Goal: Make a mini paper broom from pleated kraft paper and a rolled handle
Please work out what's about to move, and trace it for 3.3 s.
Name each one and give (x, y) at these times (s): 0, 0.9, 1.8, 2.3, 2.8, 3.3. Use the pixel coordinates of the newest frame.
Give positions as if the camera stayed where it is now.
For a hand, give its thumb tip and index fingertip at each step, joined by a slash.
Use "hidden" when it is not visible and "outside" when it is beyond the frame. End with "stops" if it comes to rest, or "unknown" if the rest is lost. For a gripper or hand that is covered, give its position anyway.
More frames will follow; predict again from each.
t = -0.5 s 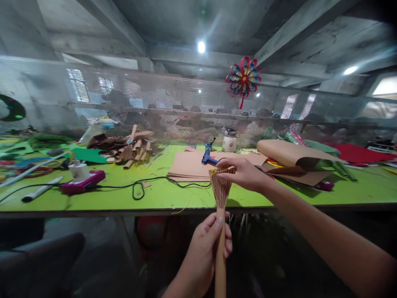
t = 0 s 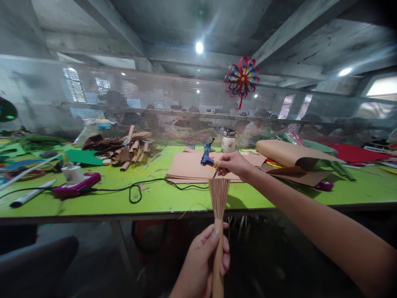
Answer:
pleated kraft paper broom with rolled handle: (218, 229) (215, 234) (202, 227) (200, 225) (196, 219) (203, 216)
thin yellow string: (215, 169) (215, 166) hidden hidden (212, 221) (213, 216)
left hand: (221, 227)/(227, 226) (218, 231)/(224, 232) (205, 222)/(210, 219) (204, 226)/(208, 221) (196, 219)/(203, 215) (204, 212)/(210, 207)
right hand: (214, 164)/(218, 169) (229, 157)/(220, 137) (302, 165)/(302, 161) (215, 190)/(211, 198) (215, 251)/(206, 265) (226, 234)/(218, 228)

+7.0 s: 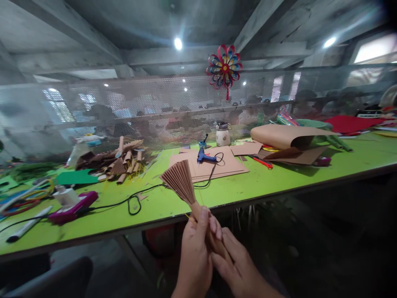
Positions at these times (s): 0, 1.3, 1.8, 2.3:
pleated kraft paper broom with rolled handle: (197, 211) (203, 201) (201, 234) (208, 205)
thin yellow string: (189, 218) (207, 221) (223, 248) (228, 212)
left hand: (208, 209)/(213, 221) (182, 247)/(186, 217) (209, 235)/(216, 231) (212, 211)/(214, 212)
right hand: (215, 254)/(205, 235) (234, 224)/(236, 243) (238, 238)/(251, 258) (236, 200)/(247, 219)

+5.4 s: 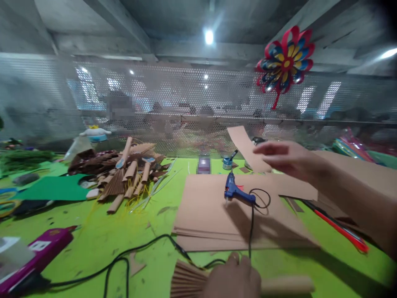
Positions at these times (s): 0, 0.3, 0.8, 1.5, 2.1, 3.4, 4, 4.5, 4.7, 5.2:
pleated kraft paper broom with rolled handle: (239, 286) (241, 270) (248, 248) (252, 266) (252, 264) (270, 297) (253, 264) (266, 278) (269, 273) (271, 262)
thin yellow string: hidden hidden hidden hidden hidden hidden (340, 286) outside (351, 295) (346, 276)
kraft paper strip: (247, 149) outside outside outside outside outside (273, 296) outside outside outside
left hand: (248, 284)/(249, 283) (253, 274)/(249, 274) (264, 258)/(252, 261) (269, 279)/(262, 277) (270, 283)/(263, 276) outside (266, 281)/(253, 283) (283, 297)/(274, 292) (283, 291)/(280, 286) (281, 280)/(278, 272)
right hand: (263, 160)/(255, 152) outside outside (284, 296)/outside (305, 283)/outside (265, 228)/(267, 231) (259, 240)/(261, 243) (270, 253)/(270, 258) (266, 254)/(265, 257) (291, 213)/(274, 241)

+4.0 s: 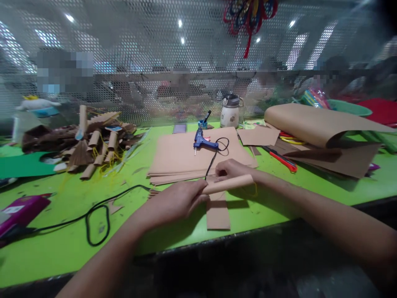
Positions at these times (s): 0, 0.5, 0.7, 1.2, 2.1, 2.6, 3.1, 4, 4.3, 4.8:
pleated kraft paper broom with rolled handle: (202, 190) (211, 197) (213, 194) (211, 185) (201, 176) (208, 156) (219, 143) (213, 147) (206, 147) (202, 148)
thin yellow string: (255, 190) (264, 198) (263, 194) (258, 182) (259, 174) (259, 170) (270, 154) (239, 158) (231, 159) (225, 169)
kraft paper strip: (217, 207) (228, 217) (219, 216) (223, 219) stops
left hand: (208, 198)/(201, 202) (219, 204)/(217, 204) (218, 201)/(221, 200) (215, 193)/(217, 191) (208, 182)/(207, 183) (217, 164)/(211, 165) (225, 147)/(224, 146) (221, 151)/(217, 152) (214, 151)/(211, 153) (209, 151)/(207, 153)
right hand: (217, 179)/(219, 181) (219, 184)/(221, 187) (216, 185)/(217, 187) (230, 150)/(217, 172) (244, 189)/(246, 199) (238, 202)/(240, 203) (238, 203)/(240, 202) (239, 159)/(236, 163) (235, 156)/(237, 161) (230, 158)/(229, 161)

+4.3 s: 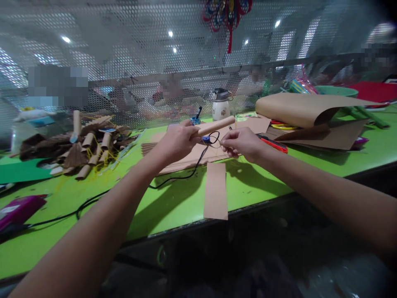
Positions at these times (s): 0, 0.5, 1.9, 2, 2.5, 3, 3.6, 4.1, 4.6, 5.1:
pleated kraft paper broom with rolled handle: (192, 135) (189, 137) (204, 159) (202, 159) (198, 155) (192, 156) (190, 152) (202, 166) (197, 175) (193, 169)
thin yellow string: (219, 145) (215, 156) hidden hidden hidden hidden (229, 166) (239, 163) hidden hidden
kraft paper strip: (216, 190) (216, 190) (220, 206) (218, 204) (214, 191) (214, 184) (218, 187) (221, 188) (227, 193) (227, 193)
left hand: (200, 137)/(198, 141) (196, 139)/(195, 142) (213, 163)/(208, 167) (211, 162)/(206, 166) (206, 158)/(204, 160) (202, 158)/(200, 161) (202, 154)/(201, 156) (210, 169)/(208, 172) (206, 177)/(207, 179) (204, 171)/(205, 172)
right hand: (222, 142)/(224, 146) (218, 145)/(218, 148) (232, 200)/(233, 202) (228, 210)/(229, 199) (221, 212)/(225, 201) (231, 186)/(235, 183) (251, 163)/(252, 167) (265, 165)/(267, 170) (225, 161)/(213, 151) (214, 158)/(208, 158)

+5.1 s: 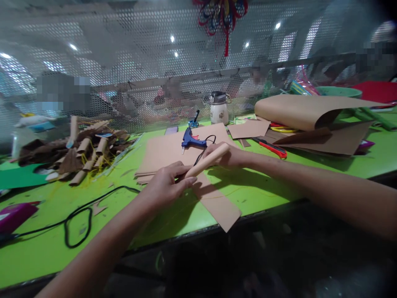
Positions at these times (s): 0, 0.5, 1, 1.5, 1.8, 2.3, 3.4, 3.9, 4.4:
pleated kraft paper broom with rolled handle: (185, 177) (191, 177) (197, 170) (197, 172) (197, 176) (199, 177) (200, 176) (198, 174) (202, 190)
thin yellow string: hidden hidden (232, 166) (226, 183) (231, 183) (251, 190) (218, 187) hidden hidden
kraft paper strip: (216, 203) (216, 203) (216, 203) (216, 203) (216, 203) (216, 203) (209, 206) (209, 206) (215, 212)
left hand: (195, 179)/(198, 180) (203, 180)/(199, 184) (211, 172)/(209, 177) (209, 175)/(208, 178) (208, 179)/(209, 177) (208, 182)/(210, 183) (216, 180)/(216, 182) (217, 175)/(213, 181) (216, 194)/(211, 200)
right hand: (209, 164)/(202, 164) (230, 167)/(228, 167) (240, 163)/(238, 167) (250, 205)/(237, 205) (262, 179)/(273, 191) (286, 153)/(281, 154) (227, 199)/(224, 199) (234, 189)/(235, 195) (254, 198)/(260, 204)

